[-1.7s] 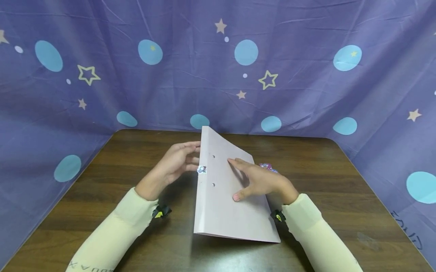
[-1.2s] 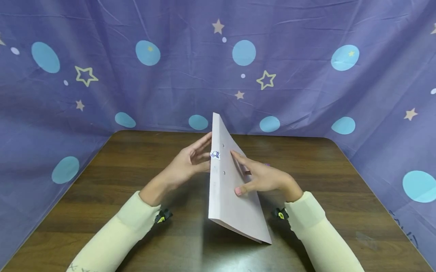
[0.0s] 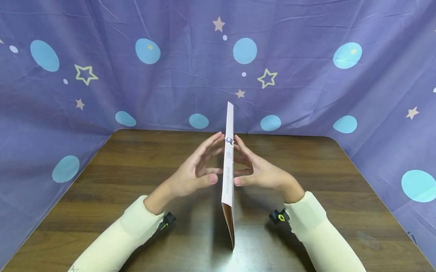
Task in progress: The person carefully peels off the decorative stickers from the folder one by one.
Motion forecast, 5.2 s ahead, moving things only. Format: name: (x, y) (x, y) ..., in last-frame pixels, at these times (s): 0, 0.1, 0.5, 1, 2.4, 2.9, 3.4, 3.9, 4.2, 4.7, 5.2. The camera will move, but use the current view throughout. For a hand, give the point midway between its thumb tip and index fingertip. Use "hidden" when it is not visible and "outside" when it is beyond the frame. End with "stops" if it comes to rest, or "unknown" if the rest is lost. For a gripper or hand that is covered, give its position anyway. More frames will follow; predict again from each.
blue and white sticker: (230, 141) (230, 141) (230, 141) (230, 141) (231, 141) (230, 139) (238, 126) (261, 133) (266, 151) (268, 165) hidden
left hand: (214, 153) (215, 154) (223, 175) (223, 180) stops
right hand: (229, 156) (231, 154) (231, 152) (228, 148) (231, 139) (229, 136) (237, 127) (261, 135) (266, 152) (267, 167) (247, 154)

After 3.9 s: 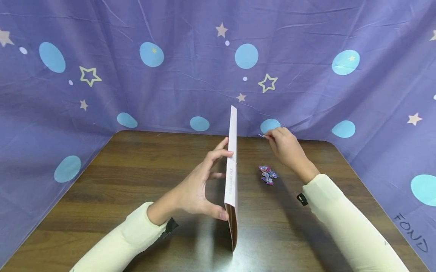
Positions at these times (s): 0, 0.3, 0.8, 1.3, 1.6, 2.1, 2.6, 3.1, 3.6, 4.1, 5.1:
pale pink folder: (232, 178) (232, 178) (231, 178) (232, 179) (233, 177) (238, 178) (246, 179) (249, 183) (245, 175) (238, 172) (223, 180)
blue and white sticker: (262, 136) (266, 153) (268, 167) hidden hidden hidden hidden hidden hidden hidden hidden
left hand: (226, 183) (226, 183) (226, 184) (227, 183) (227, 178) (228, 175) (238, 183) (244, 187) (227, 166) (198, 156) (193, 164)
right hand: (262, 137) (267, 154) (267, 170) (248, 156) (239, 136) (233, 127) (235, 133) (245, 137) (256, 136) (260, 142) (248, 165)

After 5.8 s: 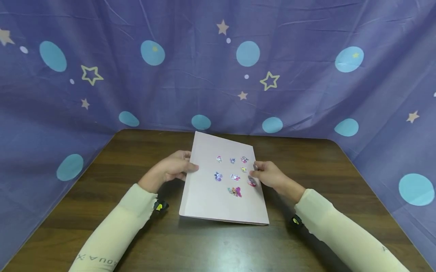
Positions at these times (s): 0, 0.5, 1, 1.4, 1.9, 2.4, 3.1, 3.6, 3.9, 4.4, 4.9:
round pink and white sticker: (252, 182) (252, 182) (251, 183) (251, 184) (251, 183) (253, 182) (264, 170) (265, 179) stops
right hand: (247, 167) (245, 170) (244, 183) (245, 185) (246, 184) (249, 180) (262, 167) (264, 170) (257, 170) (241, 184) (230, 195)

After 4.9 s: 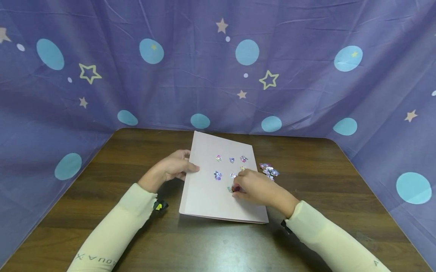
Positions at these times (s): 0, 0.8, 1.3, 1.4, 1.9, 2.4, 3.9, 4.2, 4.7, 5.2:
large magenta and green sticker: (233, 190) (232, 189) (236, 183) (240, 179) (258, 166) (264, 165) hidden hidden hidden hidden
right hand: (229, 194) (231, 189) (235, 181) (238, 179) (257, 167) (265, 164) (243, 162) stops

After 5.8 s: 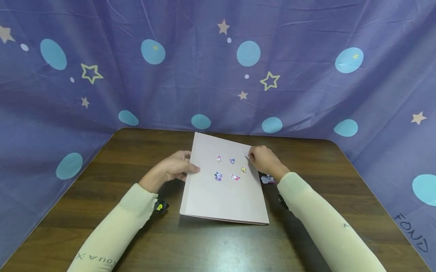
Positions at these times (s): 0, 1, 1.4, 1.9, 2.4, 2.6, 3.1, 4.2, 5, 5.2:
purple and pink sticker: (248, 156) (265, 159) hidden hidden hidden hidden hidden hidden hidden hidden
small yellow sticker: (244, 169) (244, 169) (244, 169) (244, 170) (243, 170) (242, 170) (243, 168) (254, 163) (265, 158) hidden
right hand: (245, 157) (265, 164) (256, 165) (241, 171) (239, 172) (239, 171) (240, 169) (252, 164) (265, 167) (261, 168)

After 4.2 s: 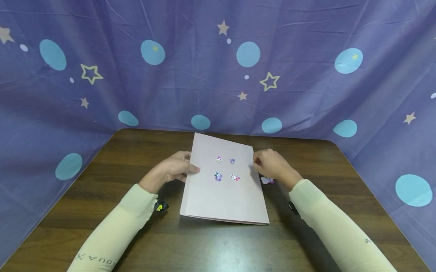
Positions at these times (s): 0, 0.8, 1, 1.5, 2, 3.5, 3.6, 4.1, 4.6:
small yellow sticker: (254, 164) (264, 159) hidden hidden hidden hidden hidden hidden hidden
right hand: (252, 165) (265, 167) (260, 168) (244, 174) (235, 179) (236, 181) (236, 181) (235, 177) (234, 176)

